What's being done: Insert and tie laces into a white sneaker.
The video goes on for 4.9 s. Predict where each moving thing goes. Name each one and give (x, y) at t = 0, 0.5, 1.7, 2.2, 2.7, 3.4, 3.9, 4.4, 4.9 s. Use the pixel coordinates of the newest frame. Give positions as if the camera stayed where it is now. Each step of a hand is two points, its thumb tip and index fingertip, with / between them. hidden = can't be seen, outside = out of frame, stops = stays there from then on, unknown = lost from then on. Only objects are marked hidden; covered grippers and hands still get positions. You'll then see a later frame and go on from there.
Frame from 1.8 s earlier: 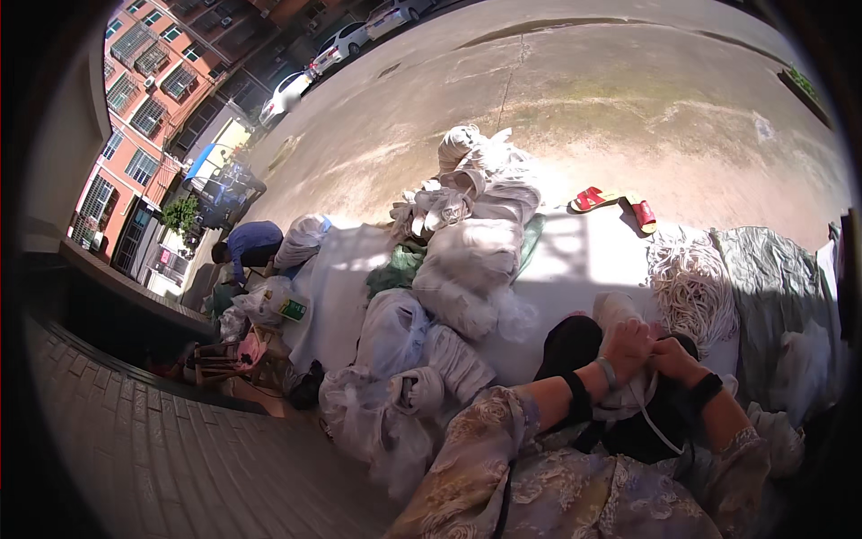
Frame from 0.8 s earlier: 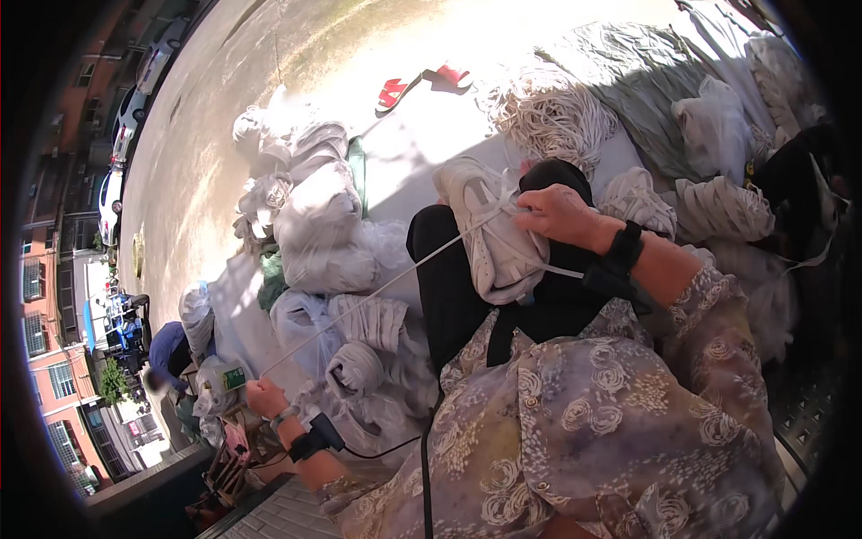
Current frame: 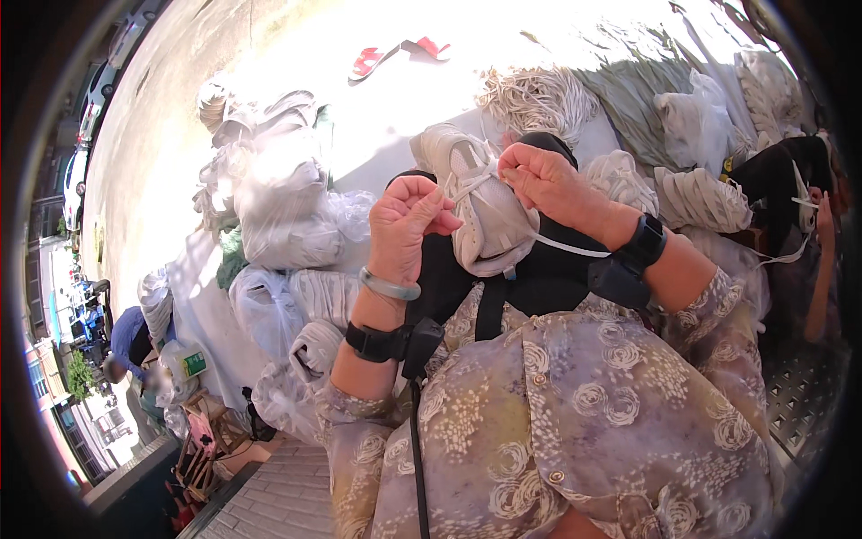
white sneaker: (478, 202) (496, 219) (496, 219) (496, 219) (496, 219) (468, 207) (466, 205) (469, 199) (472, 193)
white shoelace: (474, 186) (497, 160) (584, 103) (612, 158) (582, 230) (532, 216) (560, 247) (561, 246) (536, 217)
left hand: (434, 190)/(435, 189) (502, 172)/(485, 146) (575, 155)/(568, 112) (569, 220)/(567, 216) (553, 247)/(547, 249) (551, 253)/(547, 253) (553, 257)/(547, 257) (554, 257)/(549, 258) (557, 254)/(554, 254)
right hand: (503, 174)/(502, 182) (508, 161)/(493, 163) unknown

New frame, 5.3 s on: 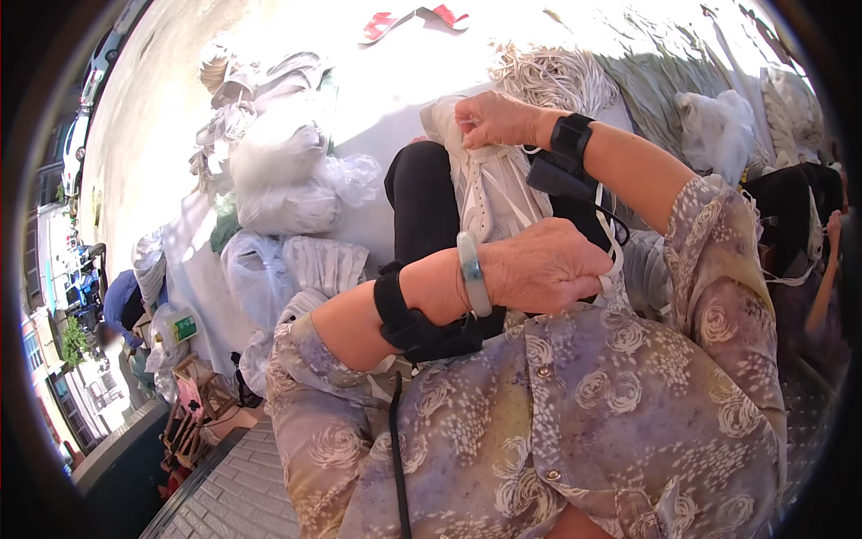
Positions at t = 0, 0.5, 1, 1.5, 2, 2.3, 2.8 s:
white sneaker: (488, 175) (474, 170) (474, 170) (474, 170) (478, 161) (480, 161) (483, 174)
white shoelace: (525, 209) (512, 178) (530, 171) (481, 178) (490, 161) (490, 161) (480, 175)
left hand: (595, 286)/(574, 277) (612, 274)/(626, 262) (543, 277)/(554, 261) (401, 247)/(394, 226) (484, 243)/(490, 191) (477, 239)/(484, 187) (432, 207)/(427, 194)
right hand: (465, 143)/(472, 133) (533, 196)/(531, 193) (582, 190)/(584, 191) (603, 177)/(602, 150) (517, 212)/(519, 161) (510, 209)/(514, 159) (525, 178)/(524, 161)

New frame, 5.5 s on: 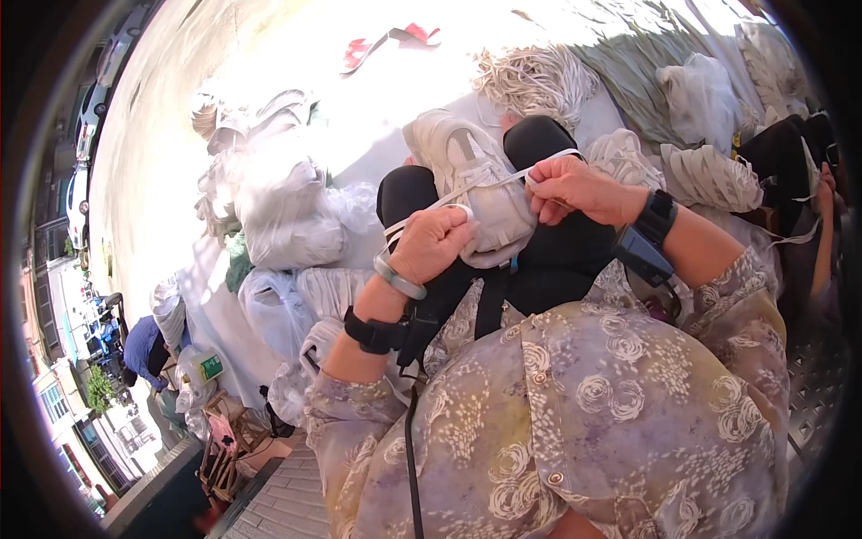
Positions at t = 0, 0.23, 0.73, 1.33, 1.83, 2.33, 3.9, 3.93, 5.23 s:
white sneaker: (474, 186) (492, 192) (480, 187) (479, 186) (478, 185) (476, 184) (469, 171) (469, 172) (472, 189)
white shoelace: (492, 181) (474, 167) (475, 169) (478, 169) (478, 169) (475, 168) (463, 190) (463, 191) (473, 175)
left hand: (474, 228)/(464, 236) (496, 196)/(488, 194) (463, 187)/(465, 197) (455, 195)/(457, 194) (451, 189)/(450, 190) (448, 184)/(444, 183) (456, 203)/(460, 186) (456, 203)/(460, 184) (435, 168)/(420, 155)
right hand: (529, 185)/(533, 195) (505, 153)/(499, 156) (505, 145)/(510, 153) (510, 152)/(515, 150) (515, 157)/(518, 148) (512, 158)/(508, 143) (476, 196)/(482, 190) (476, 196)/(481, 189) (537, 187)/(530, 168)

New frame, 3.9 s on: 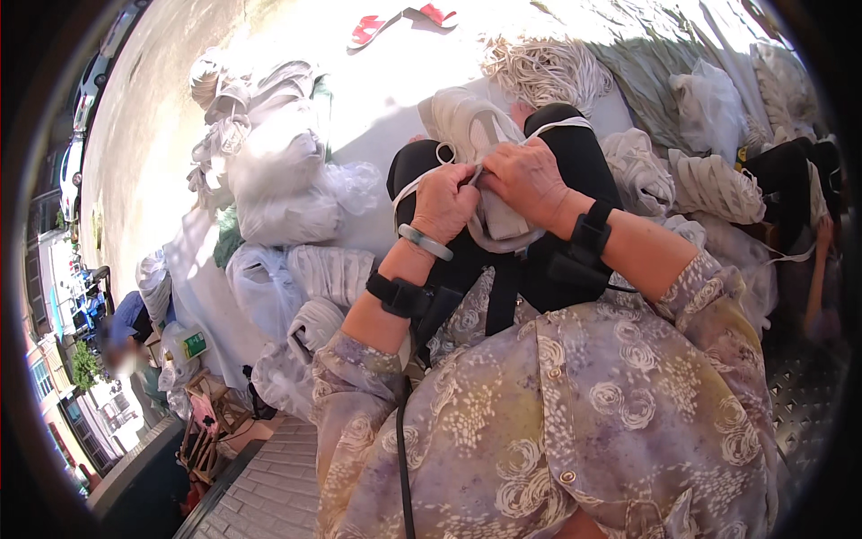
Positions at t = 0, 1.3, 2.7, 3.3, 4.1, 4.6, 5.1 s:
white sneaker: (482, 155) (484, 173) (490, 172) (489, 175) (493, 161) stops
white shoelace: (475, 174) (488, 158) (495, 158) (512, 172) (529, 140) (535, 137) (523, 146)
left hand: (467, 186)/(472, 168) (448, 148)/(433, 134) (455, 157)/(464, 170) (476, 181)/(469, 162) (510, 169)/(506, 161) (513, 172)/(503, 163) (506, 166)/(498, 158)
right hand: (489, 180)/(494, 174) (553, 176)/(548, 156) (577, 203)/(581, 198) (691, 222)/(693, 216) (531, 182)/(532, 156) (530, 175)/(524, 166) (533, 170)/(516, 153)

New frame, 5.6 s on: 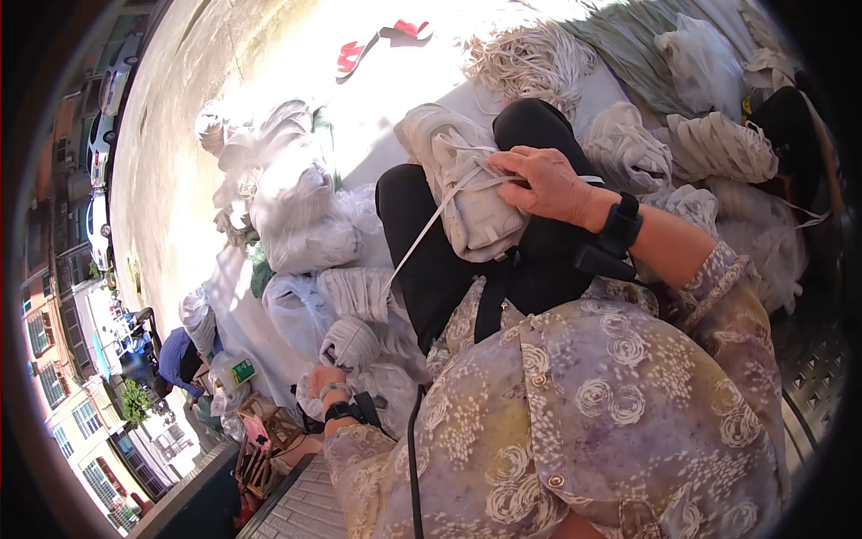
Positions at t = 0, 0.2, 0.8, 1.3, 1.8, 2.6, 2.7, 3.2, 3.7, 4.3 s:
white shoelace: (461, 182) (459, 179) (471, 177) (487, 170) (480, 154) (480, 168) (478, 171) (465, 176) (457, 181) (455, 181)
left hand: (336, 366)/(329, 364) (351, 330)/(347, 330) (449, 201)/(446, 187) (480, 198)/(477, 169) (483, 203)/(472, 168) (469, 201)/(452, 177) (458, 200)/(443, 189) (423, 217)/(416, 226) (415, 239)/(410, 247) (369, 264)/(365, 273)
right hand: (511, 186)/(498, 159) (495, 171)/(491, 134) (505, 174)/(510, 180) (508, 169)/(519, 168) (492, 135)/(481, 123) (504, 145)/(527, 155) (508, 154)/(542, 157) (501, 159)/(533, 162) (491, 167)/(526, 163) (491, 170)/(504, 163)

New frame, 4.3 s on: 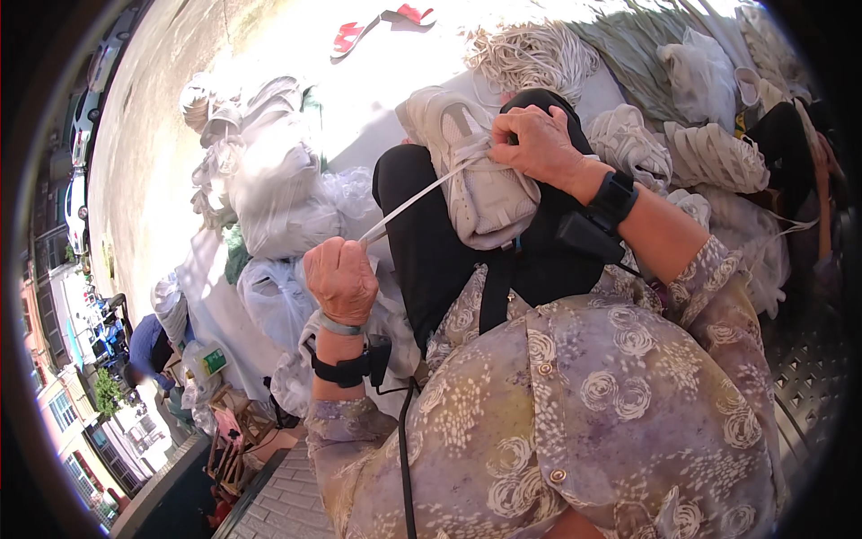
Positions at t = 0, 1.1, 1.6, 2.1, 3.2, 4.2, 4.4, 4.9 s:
left hand: (361, 245)/(358, 254) (321, 282)/(321, 282) (251, 343)/(252, 342) (198, 375)/(202, 381) (409, 168)/(422, 181) (425, 175)/(435, 175) (422, 174)/(432, 178) (434, 169)/(426, 172)
right hand: (497, 155)/(510, 149) (562, 161)/(559, 156) (704, 95)/(699, 87) unknown

